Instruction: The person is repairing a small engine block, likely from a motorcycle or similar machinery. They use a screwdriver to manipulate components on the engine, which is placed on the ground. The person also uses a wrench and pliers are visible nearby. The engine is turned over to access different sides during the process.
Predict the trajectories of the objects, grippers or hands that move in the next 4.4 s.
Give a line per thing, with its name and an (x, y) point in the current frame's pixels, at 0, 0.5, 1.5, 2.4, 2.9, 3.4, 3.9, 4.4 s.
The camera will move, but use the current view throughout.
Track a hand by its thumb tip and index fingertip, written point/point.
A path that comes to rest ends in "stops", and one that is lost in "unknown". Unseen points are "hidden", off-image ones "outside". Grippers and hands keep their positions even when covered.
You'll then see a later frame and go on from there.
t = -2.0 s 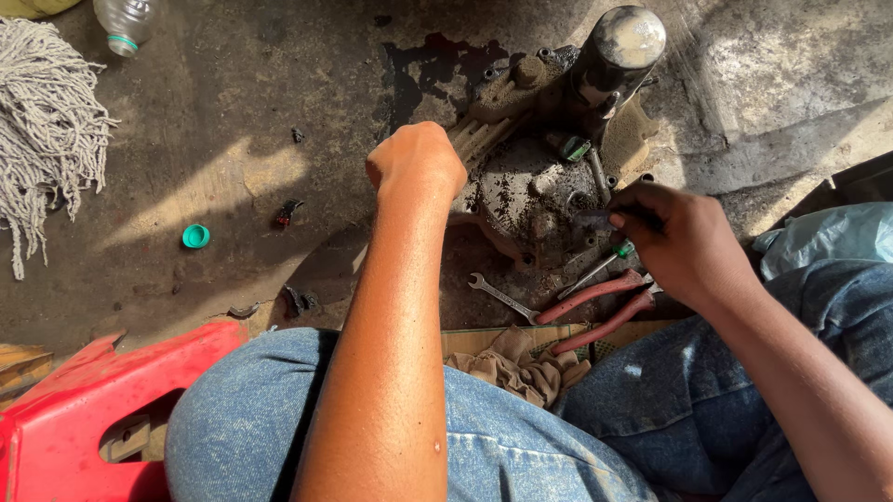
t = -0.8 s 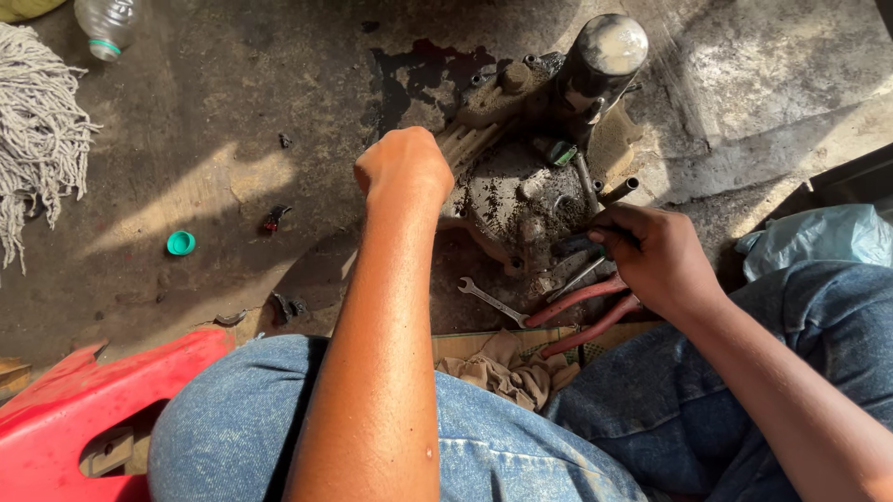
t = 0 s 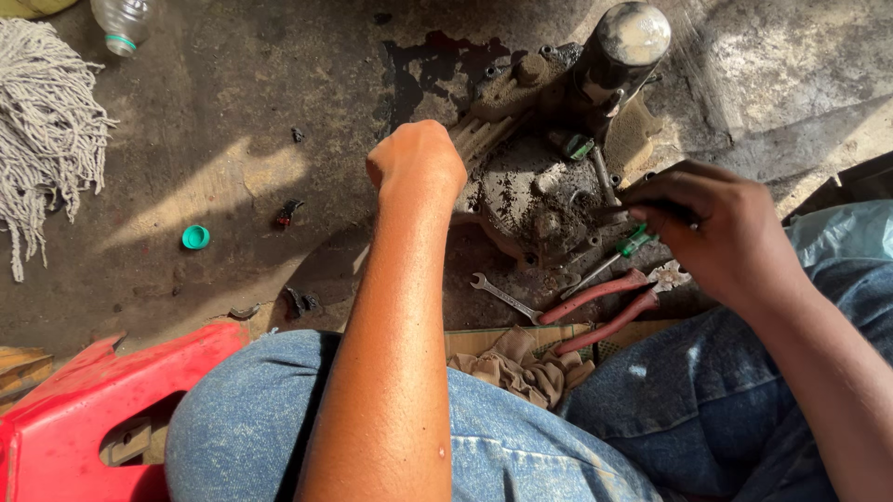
dark flat metal scraper blade: (614, 213) (612, 227) (611, 208) (652, 177) (598, 207) (616, 200) (617, 200) (625, 195)
left hand: (440, 178)/(426, 163) (440, 181)/(428, 166) (442, 181)/(428, 165) (435, 188)/(422, 180) stops
right hand: (641, 210)/(630, 199) (629, 223)/(633, 219) (631, 211)/(625, 206) (659, 180)/(647, 167) (608, 218)/(600, 201) (637, 204)/(626, 188) (623, 214)/(618, 192) (650, 203)/(643, 183)

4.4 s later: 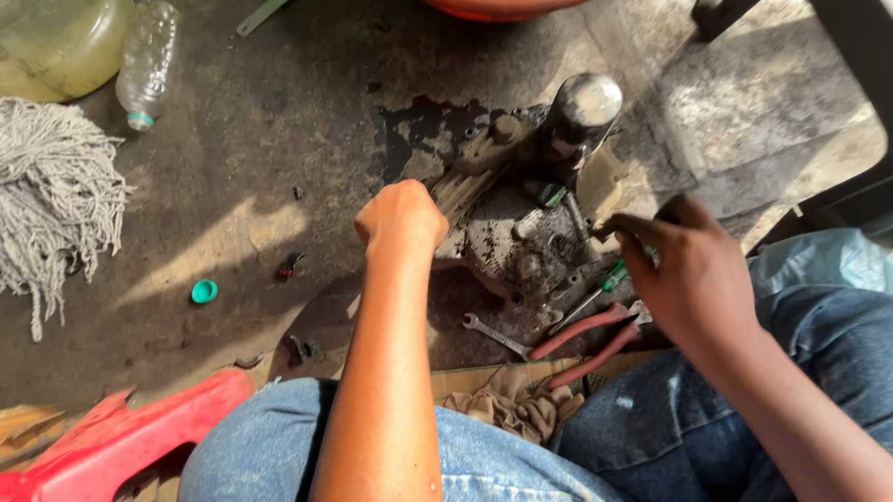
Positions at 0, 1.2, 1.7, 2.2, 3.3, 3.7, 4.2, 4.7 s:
dark flat metal scraper blade: (603, 231) (598, 239) (602, 244) (604, 242) (604, 241) (600, 227) (602, 242) (606, 257)
right hand: (626, 239)/(619, 219) (600, 263)/(589, 236) (616, 269)/(590, 234) (616, 267)/(593, 237) (604, 265)/(594, 241) (606, 249)/(594, 228) (601, 273)/(590, 239) (613, 273)/(594, 251)

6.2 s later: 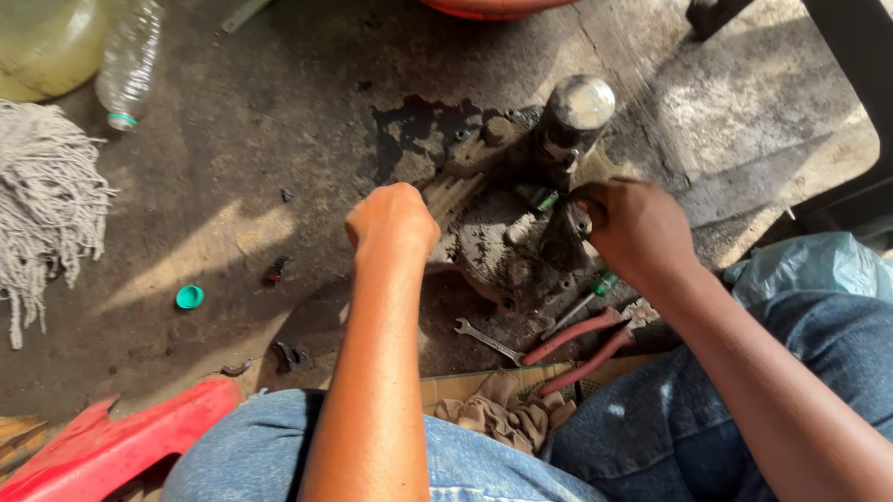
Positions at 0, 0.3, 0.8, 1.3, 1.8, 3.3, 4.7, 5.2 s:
dark flat metal scraper blade: (576, 197) (600, 210) (586, 213) (626, 189) (614, 204) (600, 220) (607, 186) (609, 191)
right hand: (583, 201)/(572, 196) (611, 210)/(604, 202) (604, 204)/(584, 209) (645, 191)/(638, 190) (638, 209)/(628, 206) (604, 232)/(600, 213) (617, 193)/(610, 180) (620, 202)/(605, 185)

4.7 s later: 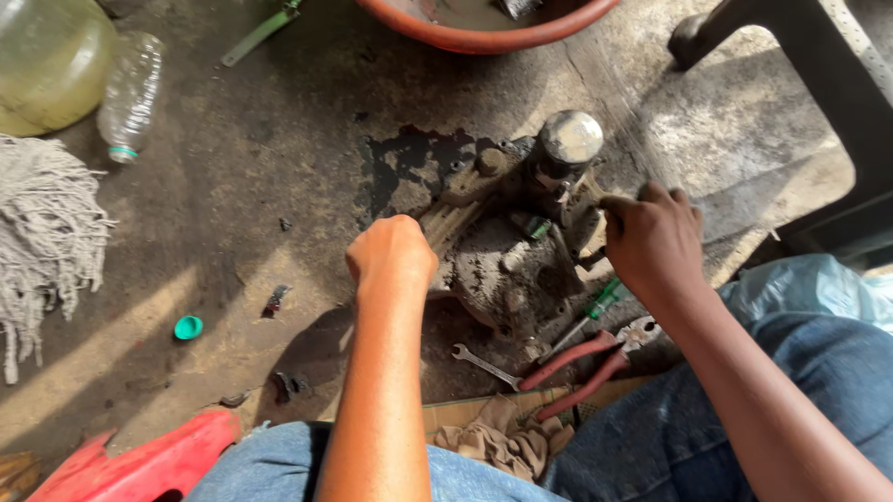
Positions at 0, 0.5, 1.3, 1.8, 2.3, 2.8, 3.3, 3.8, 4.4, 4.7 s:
dark flat metal scraper blade: (600, 206) (602, 211) (577, 211) (572, 221) (582, 242) (578, 215) (620, 219) (629, 215) (627, 213) (622, 220)
right hand: (610, 213)/(603, 201) (613, 222)/(598, 205) (599, 224)/(573, 208) (609, 238)/(566, 214) (614, 273)/(579, 241) (616, 241)/(581, 210) (637, 223)/(633, 221) (636, 212)/(636, 213) (636, 208)/(633, 209) (632, 212)/(627, 217)

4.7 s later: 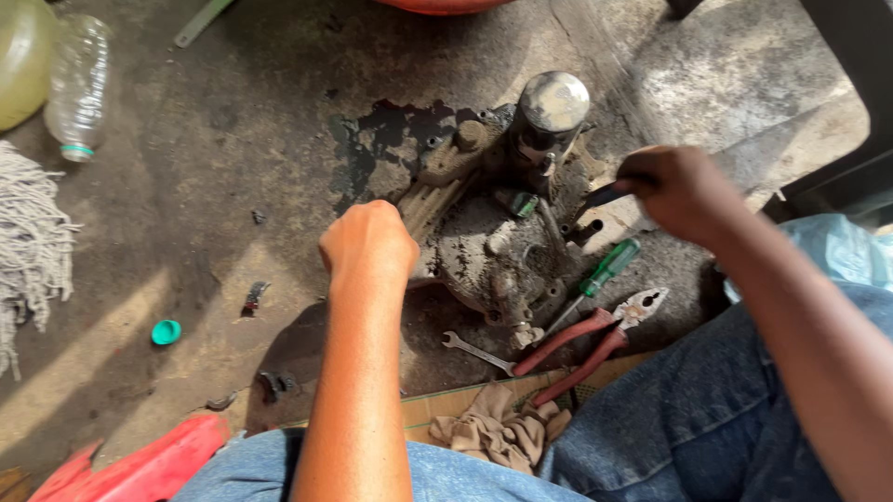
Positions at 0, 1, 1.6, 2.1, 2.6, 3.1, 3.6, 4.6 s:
dark flat metal scraper blade: (607, 194) (606, 184) (586, 200) (592, 206) (599, 185) (584, 188) (594, 206) (587, 205)
right hand: (617, 185)/(613, 191) (622, 175)/(616, 182) (609, 198)/(601, 197) (605, 216)/(602, 217) (614, 191)/(614, 192) (604, 180)/(600, 193) (608, 199)/(598, 202) (602, 205)/(602, 200)

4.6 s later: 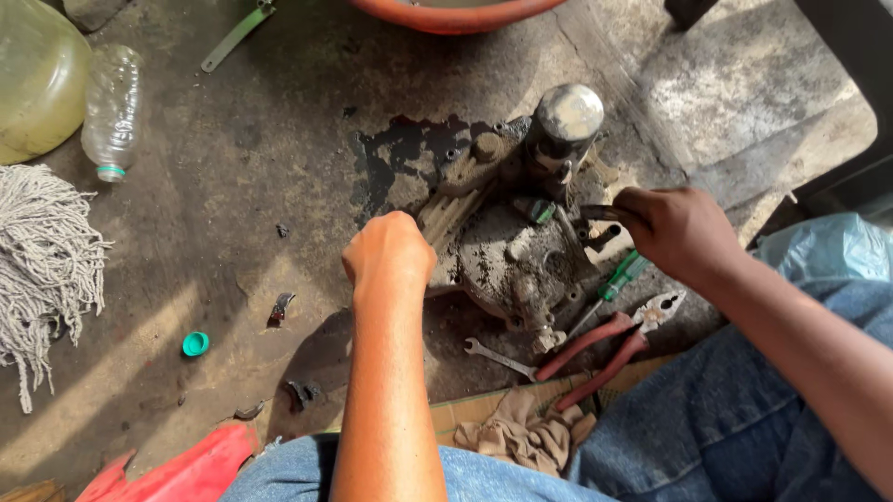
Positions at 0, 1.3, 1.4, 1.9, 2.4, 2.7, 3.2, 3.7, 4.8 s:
dark flat metal scraper blade: (601, 213) (617, 199) (620, 200) (603, 212) (634, 206) (629, 205) (610, 230) (629, 202) (615, 214)
right hand: (616, 212)/(616, 208) (628, 200)/(622, 200) (634, 201)/(629, 202) (617, 214)/(613, 214) (644, 203)/(641, 197) (642, 199)/(636, 190) (628, 224)/(621, 218) (648, 195)/(642, 192) (618, 217)/(621, 220)

